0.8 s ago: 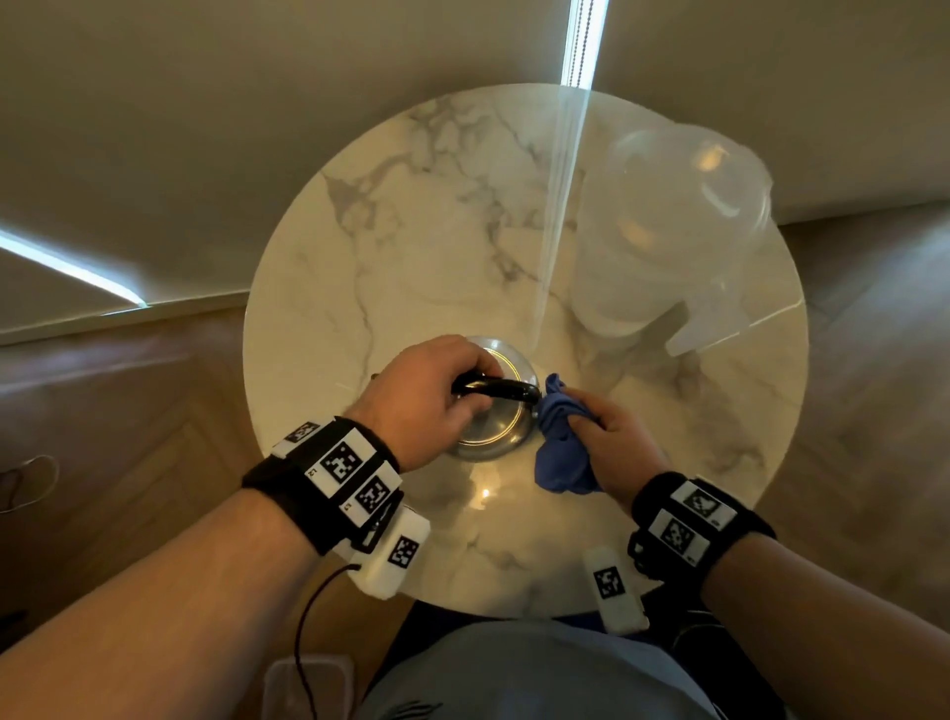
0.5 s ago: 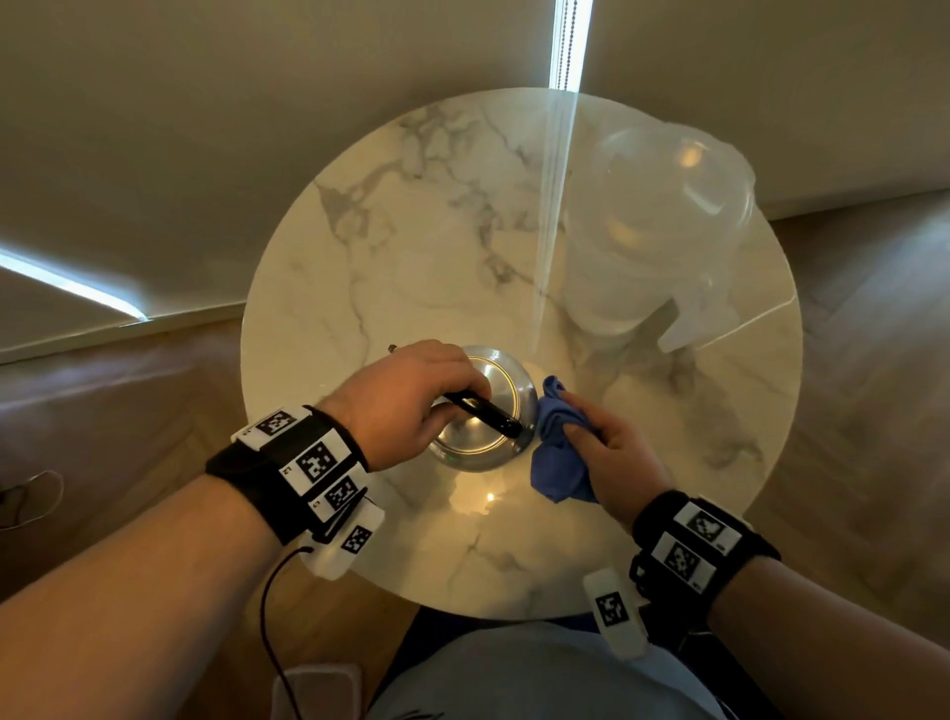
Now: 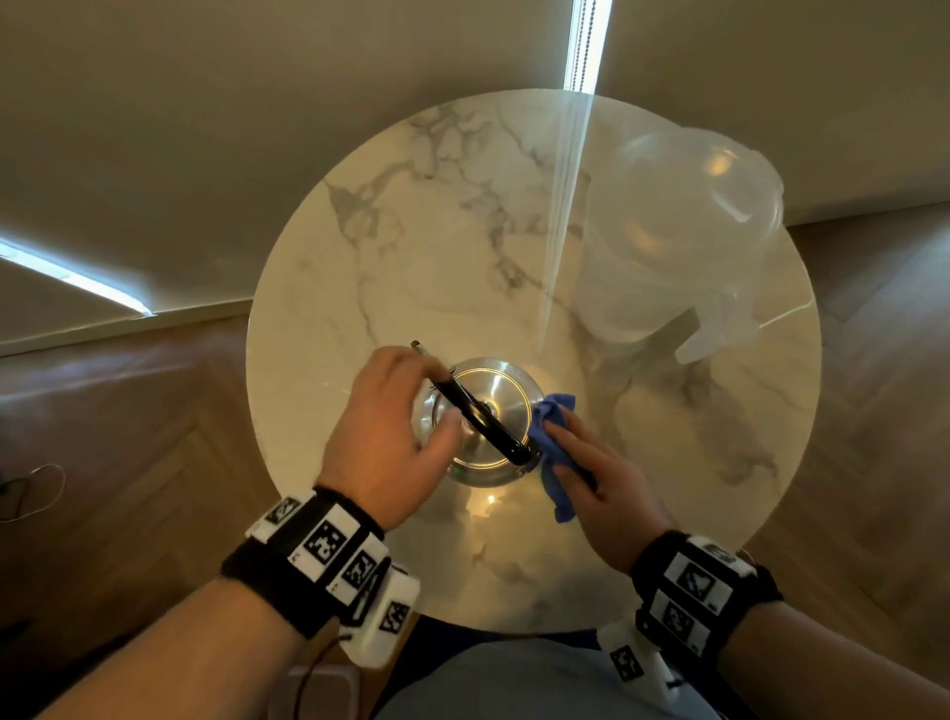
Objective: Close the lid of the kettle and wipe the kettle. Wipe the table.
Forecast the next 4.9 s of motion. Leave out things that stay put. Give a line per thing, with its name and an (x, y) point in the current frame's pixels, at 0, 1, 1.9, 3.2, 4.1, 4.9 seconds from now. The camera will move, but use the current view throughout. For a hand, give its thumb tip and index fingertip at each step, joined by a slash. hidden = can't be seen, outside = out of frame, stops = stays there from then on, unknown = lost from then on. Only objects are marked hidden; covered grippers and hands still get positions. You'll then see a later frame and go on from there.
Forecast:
small steel kettle with black handle: (484, 420) (474, 413) (479, 417) (455, 439) (466, 396) (480, 289)
blue cloth: (557, 453) (547, 392) (560, 416) (467, 499) (531, 485) (559, 460)
left hand: (460, 413)/(452, 378) (476, 386)/(466, 413) (477, 385)/(465, 426) (425, 394)/(436, 368) (469, 362)/(482, 344) (464, 247)/(471, 230)
right hand: (562, 463)/(545, 416) (544, 372)/(509, 353) (560, 408)/(526, 385) (493, 557)/(458, 514) (538, 521)/(521, 479) (598, 489)/(548, 447)

